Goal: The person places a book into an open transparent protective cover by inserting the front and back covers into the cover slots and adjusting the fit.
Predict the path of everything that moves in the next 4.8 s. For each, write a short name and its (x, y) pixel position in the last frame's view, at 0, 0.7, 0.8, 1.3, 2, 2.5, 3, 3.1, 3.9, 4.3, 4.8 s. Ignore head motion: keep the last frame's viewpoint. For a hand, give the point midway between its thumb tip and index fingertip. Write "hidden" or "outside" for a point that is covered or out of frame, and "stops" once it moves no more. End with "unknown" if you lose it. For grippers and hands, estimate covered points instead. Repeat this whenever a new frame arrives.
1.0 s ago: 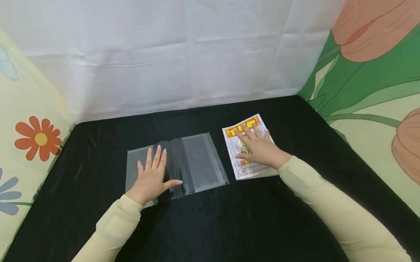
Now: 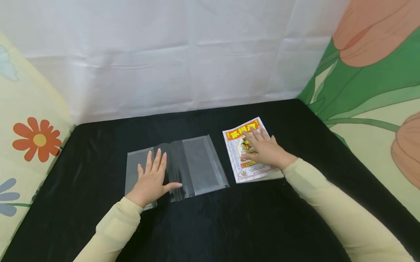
right hand: (253, 145) (262, 141) (264, 141) (270, 143) (270, 150) stops

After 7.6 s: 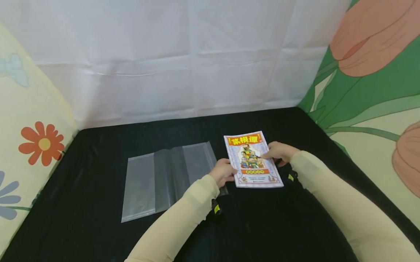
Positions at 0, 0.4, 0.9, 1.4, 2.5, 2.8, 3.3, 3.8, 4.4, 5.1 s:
colorful illustrated paperback book: (252, 159) (253, 157) (250, 156) (250, 156) (242, 158) (242, 158) (243, 158) (238, 160) (239, 160) (235, 163)
left hand: (246, 167) (245, 166) (242, 165) (240, 165) (232, 166) (233, 167) (233, 167) (229, 168) (230, 169) (226, 172)
right hand: (271, 156) (273, 153) (272, 152) (271, 151) (263, 151) (264, 151) (263, 150) (259, 151) (259, 150) (255, 153)

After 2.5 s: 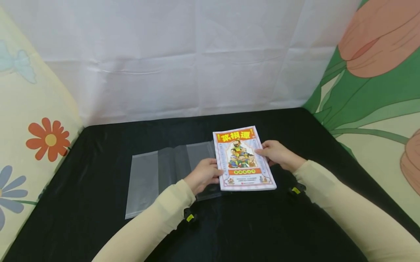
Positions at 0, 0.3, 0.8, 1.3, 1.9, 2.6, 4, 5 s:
colorful illustrated paperback book: (242, 158) (243, 158) (244, 158) (239, 160) (240, 160) (235, 163) (219, 166) (219, 166)
left hand: (232, 166) (233, 167) (233, 167) (229, 168) (230, 169) (226, 172) (215, 176) (211, 174)
right hand: (264, 152) (265, 151) (265, 151) (261, 152) (261, 151) (256, 153) (240, 155) (239, 157)

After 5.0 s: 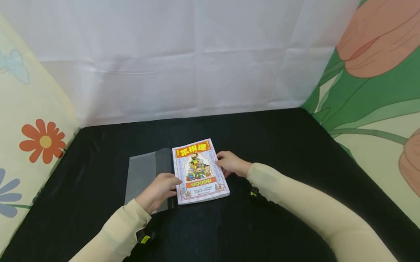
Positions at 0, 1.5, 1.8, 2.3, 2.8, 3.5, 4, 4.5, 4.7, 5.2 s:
colorful illustrated paperback book: (199, 171) (200, 171) (200, 171) (199, 171) (198, 171) (198, 174) (195, 173) (194, 173) (193, 174) (190, 175)
left hand: (189, 179) (159, 179) (158, 182) unknown
right hand: (222, 162) (223, 162) (222, 161) (219, 156) (207, 144) (186, 158) (181, 171) (179, 177) (177, 179) (174, 178)

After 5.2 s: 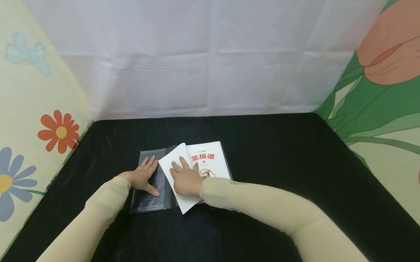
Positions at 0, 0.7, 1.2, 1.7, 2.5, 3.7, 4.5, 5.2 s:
right hand: (181, 176) (175, 176) (173, 175) (173, 171) (172, 171) (172, 174) stops

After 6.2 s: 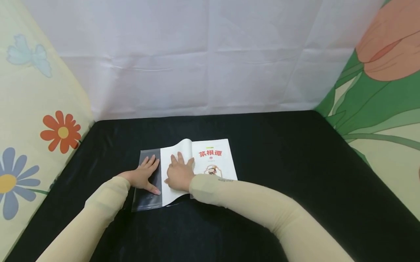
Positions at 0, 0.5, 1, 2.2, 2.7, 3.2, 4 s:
colorful illustrated paperback book: (197, 171) (195, 171) (195, 171) (191, 172) (191, 172) stops
right hand: (176, 176) (176, 169) (187, 162) (182, 172) (186, 169) stops

